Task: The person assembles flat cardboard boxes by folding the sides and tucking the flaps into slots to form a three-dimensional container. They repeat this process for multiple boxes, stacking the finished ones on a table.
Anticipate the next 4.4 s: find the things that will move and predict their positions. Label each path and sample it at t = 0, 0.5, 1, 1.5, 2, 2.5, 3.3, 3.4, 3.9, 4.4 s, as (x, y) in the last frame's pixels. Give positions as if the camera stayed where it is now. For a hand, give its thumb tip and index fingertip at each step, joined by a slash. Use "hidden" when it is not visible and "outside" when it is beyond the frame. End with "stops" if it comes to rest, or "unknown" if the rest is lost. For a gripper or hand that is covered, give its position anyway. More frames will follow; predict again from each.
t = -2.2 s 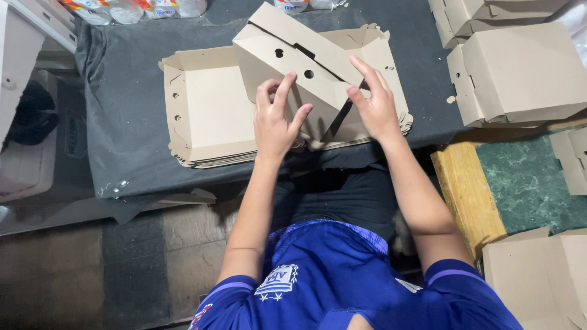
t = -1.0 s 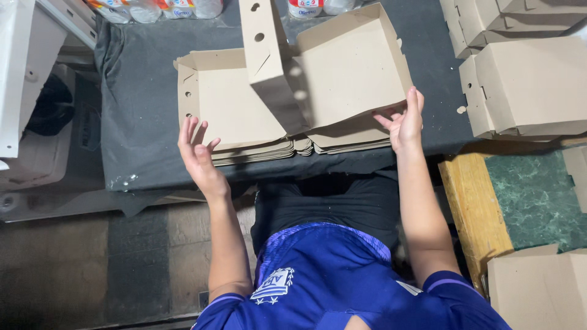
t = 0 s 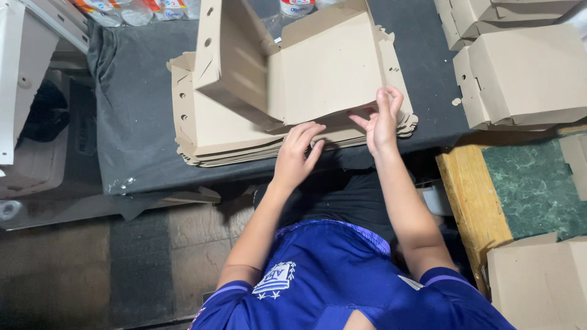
brown cardboard clamshell box: (284, 73) (285, 80) (290, 79) (290, 81) (280, 83) (278, 84) (285, 80) stops
left hand: (322, 141)/(324, 127) (357, 120)/(358, 116) (349, 115)/(357, 109) (357, 113)/(356, 109) (341, 26)/(346, 1) (340, 31)/(346, 28) (329, 32)/(340, 23) (326, 41)/(335, 30) (278, 135)/(274, 126) (277, 123)/(276, 123)
right hand: (385, 91)/(388, 87) (371, 108)/(377, 104) (364, 113)/(375, 105) (378, 112)/(380, 104) (377, 130)/(380, 113) (384, 131)/(386, 113) (397, 124)/(390, 108) (399, 118)/(392, 102) (420, 90)/(398, 87) (317, 126)/(322, 124)

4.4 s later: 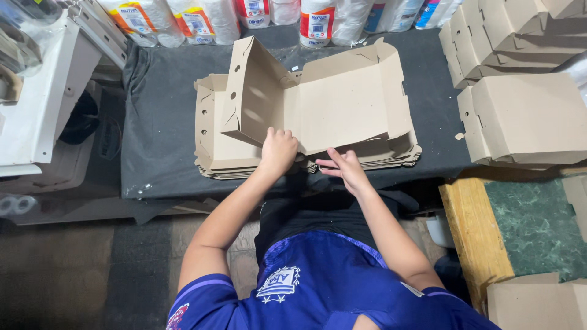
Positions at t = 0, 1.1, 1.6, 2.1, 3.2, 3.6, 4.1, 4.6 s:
brown cardboard clamshell box: (303, 105) (293, 111) (299, 116) stops
left hand: (291, 144)/(290, 145) (275, 119)/(269, 115) (273, 89)/(274, 88) (279, 89)/(279, 90) (274, 84)/(275, 85) (205, 87)/(204, 82) (213, 94)/(214, 96) (207, 100)/(203, 83)
right hand: (328, 150)/(333, 148) (324, 162)/(320, 155) (334, 165)/(333, 157) (333, 165)/(332, 160) (325, 167)/(311, 181) (307, 173)/(299, 177) (291, 139)/(289, 131) (286, 150)/(286, 137)

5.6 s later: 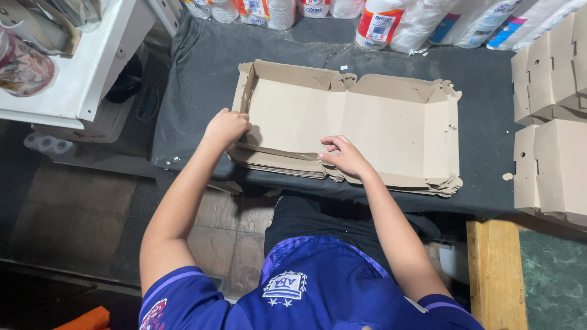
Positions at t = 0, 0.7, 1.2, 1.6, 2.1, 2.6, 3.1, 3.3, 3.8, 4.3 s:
brown cardboard clamshell box: (555, 170) (555, 170) (555, 170) (555, 170) (555, 170) outside outside outside (395, 104) (376, 105)
left hand: (242, 131)/(244, 133) (256, 130)/(244, 119) (292, 135)/(287, 123) (363, 163)/(366, 152) (405, 200)/(411, 189) (398, 204)/(406, 191) (391, 191)/(396, 173) (388, 183)/(393, 156) (398, 166)/(400, 117) (382, 166)/(372, 101)
right hand: (319, 157)/(323, 141) (318, 166)/(321, 144) (337, 157)/(335, 142) (438, 166)/(446, 154) (536, 210)/outside (540, 211)/(578, 198) (532, 181)/outside (497, 170)/(560, 161) (397, 144)/(427, 126) (380, 146)/(401, 118)

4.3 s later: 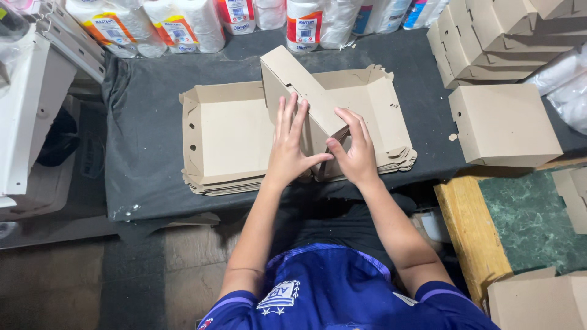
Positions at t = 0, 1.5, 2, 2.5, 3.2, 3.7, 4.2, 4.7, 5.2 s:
brown cardboard clamshell box: (303, 103) (289, 118) (291, 118) (291, 116) (292, 116) (292, 118) (296, 117) (295, 120) (299, 117)
left hand: (334, 157)/(306, 100) (229, 165)/(199, 152) (322, 166)/(325, 158) (362, 158)/(365, 153) (361, 155)/(363, 149) (361, 121)/(361, 111) (353, 80)/(354, 80) (355, 86)/(356, 85) (352, 88)/(358, 72)
right hand: (325, 139)/(337, 109) (387, 139)/(386, 136) (381, 144)/(381, 141) (374, 149)/(377, 141) (375, 150)/(378, 139) (386, 151)/(383, 137) (392, 154)/(389, 140) (394, 152)/(390, 141) (402, 152)/(399, 138)

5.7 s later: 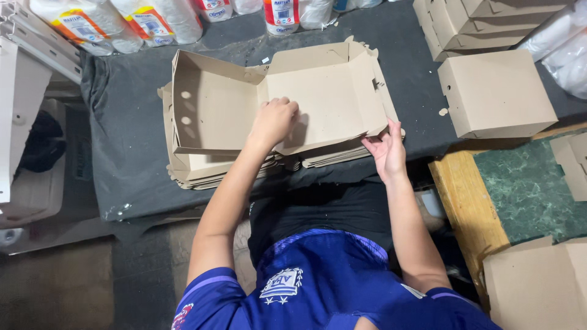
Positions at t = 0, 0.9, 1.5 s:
left hand: (294, 118)/(293, 117) (251, 151)/(250, 149) (245, 148)/(249, 146)
right hand: (400, 121)/(383, 114) (296, 154)/(295, 149) (291, 158)/(286, 156)

